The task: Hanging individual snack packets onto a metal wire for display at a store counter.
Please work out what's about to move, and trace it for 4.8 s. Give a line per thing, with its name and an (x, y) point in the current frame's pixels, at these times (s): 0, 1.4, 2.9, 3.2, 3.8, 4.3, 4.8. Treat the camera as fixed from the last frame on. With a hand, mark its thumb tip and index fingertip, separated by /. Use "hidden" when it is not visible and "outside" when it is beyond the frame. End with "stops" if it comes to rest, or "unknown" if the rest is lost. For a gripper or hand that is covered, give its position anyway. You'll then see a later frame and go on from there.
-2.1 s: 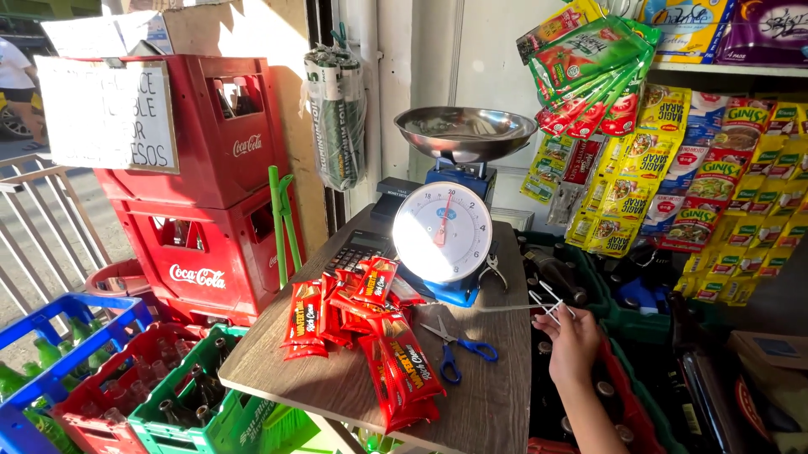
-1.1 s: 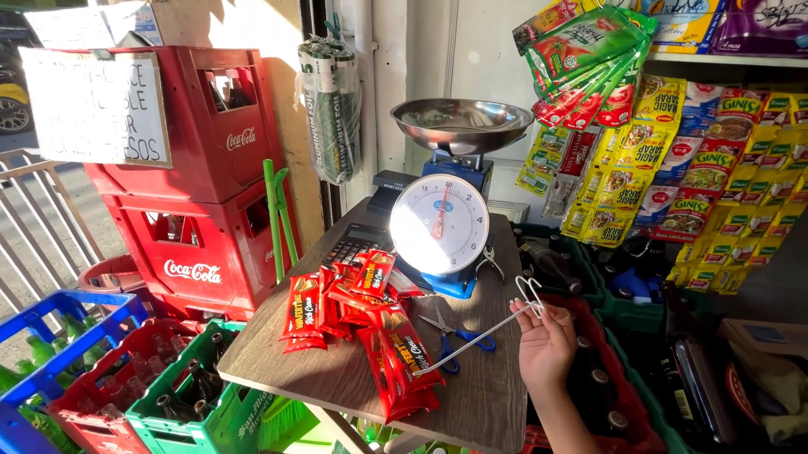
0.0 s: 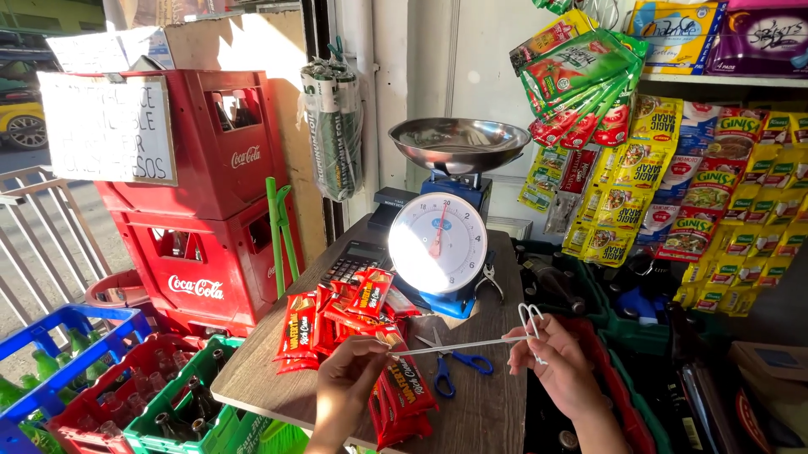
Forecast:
white metal wire hook: (470, 344) (510, 303) (516, 301) (470, 324) (438, 339) stops
red wafer snack packet: (405, 376) (394, 294) (401, 292) (386, 286) (406, 283) stops
left hand: (386, 357)/(387, 351) (388, 260)/(388, 261) (393, 269)/(395, 264) (375, 262)/(378, 260) (402, 271)/(406, 267) (399, 269)/(403, 267) (414, 276)/(414, 271)
right hand: (531, 341)/(527, 334) (576, 335)/(562, 325) (539, 347)/(538, 345) (478, 347)/(481, 335) (440, 293)/(440, 285) (409, 274)/(411, 263) (420, 272)/(419, 268)

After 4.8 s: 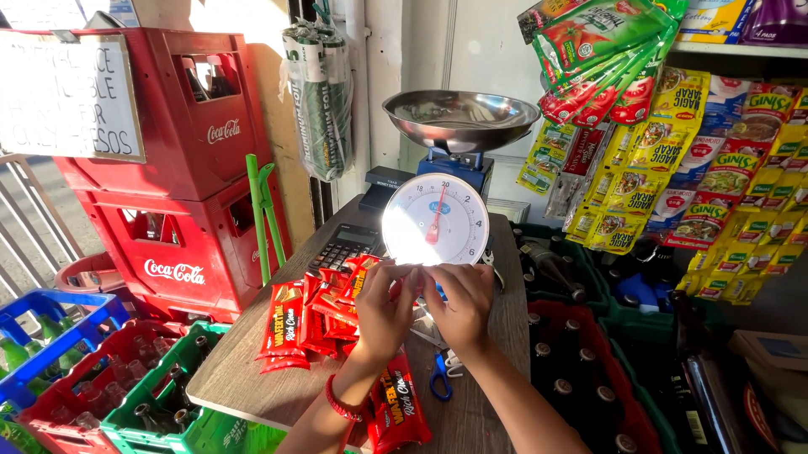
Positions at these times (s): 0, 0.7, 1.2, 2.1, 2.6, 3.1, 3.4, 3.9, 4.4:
white metal wire hook: (444, 353) (444, 353) (444, 353) (444, 332) (495, 294) (476, 295) (478, 296) (429, 263) (361, 235)
red wafer snack packet: (413, 288) (413, 285) (412, 286) (393, 293) (395, 280) (395, 285) (393, 281) (417, 290) (415, 274)
left hand: (414, 274)/(414, 270) (415, 275)/(417, 272) (414, 274)/(417, 273) (411, 262)/(403, 265) (384, 256)/(390, 246) (384, 257)/(392, 247) (390, 259)/(396, 247) (410, 272)/(416, 250) (430, 278)/(419, 245)
right hand: (422, 271)/(421, 268) (433, 271)/(430, 269) (424, 271)/(429, 267) (452, 385)/(438, 336) (572, 319)/(551, 315) (556, 308)/(533, 312) (555, 313)/(531, 308) (495, 284)/(479, 254) (452, 231)/(426, 217)

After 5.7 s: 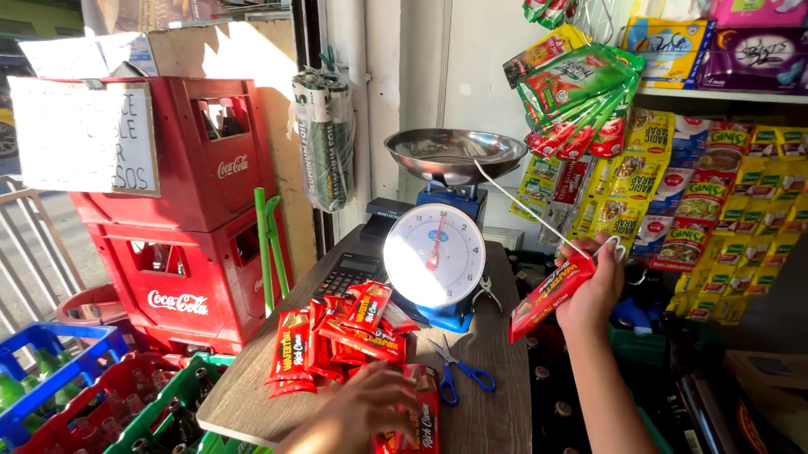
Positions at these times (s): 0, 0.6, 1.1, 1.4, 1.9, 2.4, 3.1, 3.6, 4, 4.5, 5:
white metal wire hook: (540, 221) (511, 254) (482, 280) (481, 282) (474, 282) (465, 290) (474, 283) (461, 286) (448, 286) (461, 274) (413, 262)
red wafer snack packet: (550, 296) (528, 324) (524, 349) (521, 352) (510, 352) (504, 356) (511, 356) (483, 355) (487, 312) (478, 339) (466, 329)
red wafer snack packet: (422, 406) (418, 292) (412, 285) (409, 290) (405, 290) (415, 299) (401, 292) (408, 288) (416, 294) (416, 295) (442, 316)
left hand: outside/(413, 439) (389, 266)/(391, 263) (400, 251)/(408, 245) (394, 250)/(407, 249) (391, 252)/(398, 245) (393, 252)/(405, 255) (388, 252)/(400, 248) (381, 251)/(395, 247) (392, 251)/(406, 248) (407, 257)/(410, 250) (444, 276)/(447, 264)
right hand: (610, 245)/(596, 240) (571, 266)/(561, 261) (541, 284)/(537, 273) (540, 285)/(536, 274) (532, 286)/(527, 278) (519, 284)/(511, 279) (535, 287)/(529, 278) (508, 297)/(508, 286) (477, 308)/(482, 295) (498, 276)/(493, 268) (482, 260)/(471, 248)

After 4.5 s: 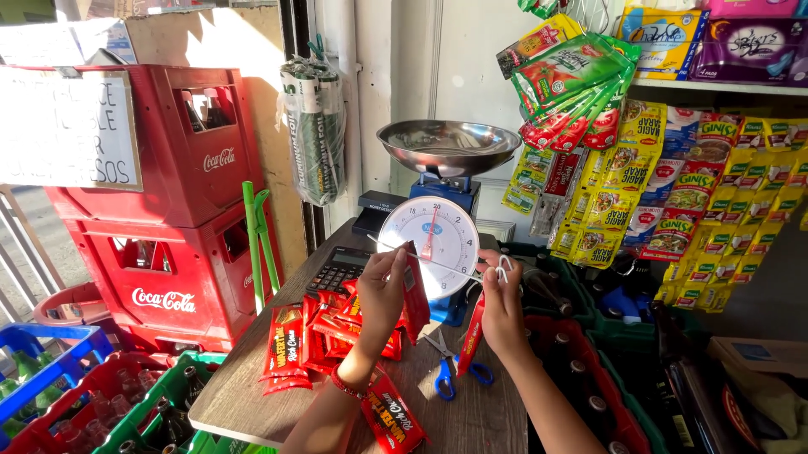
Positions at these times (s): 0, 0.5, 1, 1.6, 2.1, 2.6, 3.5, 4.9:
white metal wire hook: (454, 271) (407, 260) (407, 265) (410, 267) (398, 278) (398, 274) (444, 258) (460, 283)
red wafer snack packet: (472, 335) (460, 325) (458, 321) (456, 327) (458, 333) (458, 335) (495, 326) (524, 354)
red wafer snack packet: (413, 294) (440, 316) (439, 313) (434, 323) (436, 331) (446, 333) (479, 320) (508, 350)
red wafer snack packet: (390, 415) (390, 415) (390, 415) (390, 415) (390, 415) (390, 415) (390, 415) (395, 303)
left hand: (401, 255)/(404, 247) (438, 273)/(441, 262) (444, 288)/(437, 273) (443, 296)/(440, 278) (451, 300)/(452, 275) (464, 325)/(441, 305) (378, 429)/(401, 391) (378, 263)/(381, 263)
right hand: (492, 273)/(486, 265) (476, 257)/(465, 245) (481, 253)/(457, 241) (479, 263)/(461, 248) (463, 267)/(448, 254) (475, 261)/(458, 250) (499, 258)/(506, 255) (540, 276)/(530, 274)

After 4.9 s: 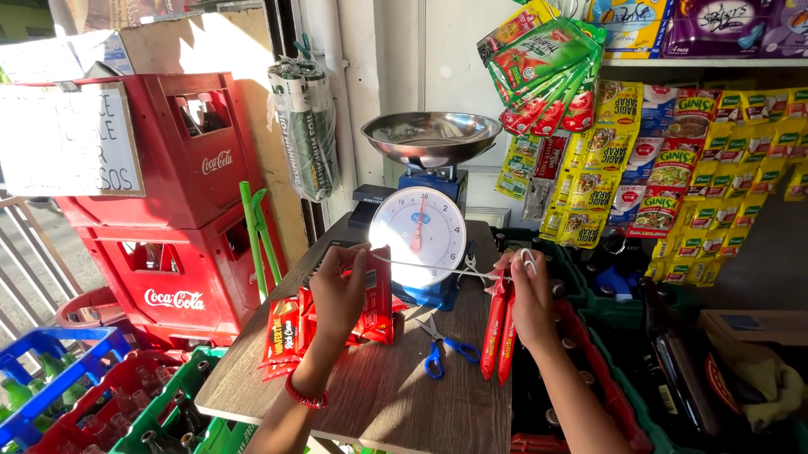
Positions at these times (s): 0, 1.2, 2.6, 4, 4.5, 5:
white metal wire hook: (444, 269) (419, 279) (417, 254) (411, 267) (420, 263) (446, 268)
red wafer snack packet: (508, 334) (463, 341) (477, 307) (473, 319) (488, 321) (511, 327)
red wafer snack packet: (492, 330) (448, 329) (461, 303) (459, 317) (472, 315) (496, 322)
red wafer snack packet: (375, 290) (388, 300) (413, 301) (444, 316) (457, 308) (478, 318)
left hand: (362, 254)/(365, 253) (384, 277)/(389, 275) (430, 278)/(419, 250) (464, 288)/(455, 255) (481, 346)/(458, 295) (339, 316)/(338, 305)
right hand: (520, 258)/(512, 257) (477, 278)/(471, 277) (491, 236)/(480, 237) (486, 247)/(472, 248) (504, 238)/(489, 243) (527, 243)/(514, 248)

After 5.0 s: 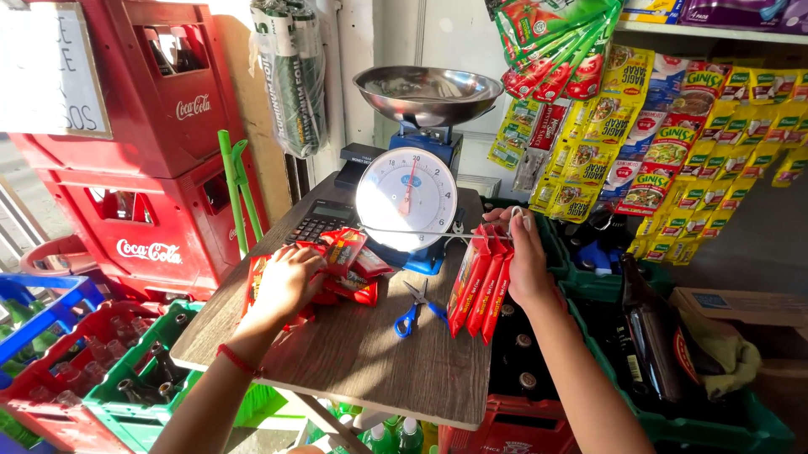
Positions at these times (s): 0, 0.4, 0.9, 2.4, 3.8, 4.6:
white metal wire hook: (436, 235) (440, 235) (451, 234) (406, 233) (417, 239) (426, 241)
red wafer snack packet: (496, 296) (503, 298) (504, 301) (460, 293) (481, 299) (476, 308)
red wafer snack packet: (481, 291) (488, 293) (490, 294) (446, 291) (467, 298) (463, 304)
red wafer snack packet: (465, 286) (471, 287) (475, 289) (431, 290) (452, 296) (447, 300)
red wafer snack packet: (303, 267) (382, 249) (385, 262) (416, 281) (436, 292) (433, 292)
red wafer snack packet: hidden hidden hidden hidden (314, 268) (366, 262)
left hand: (323, 277)/(322, 266) (355, 212)/(349, 207) (369, 220)/(371, 209) (434, 310)/(395, 257) (301, 229)/(295, 220) (343, 230)/(345, 225)
right hand: (520, 214)/(506, 218) (528, 219)/(515, 221) (531, 223)/(519, 226) (484, 218)/(467, 219) (506, 221)/(492, 221) (511, 235)/(500, 235)

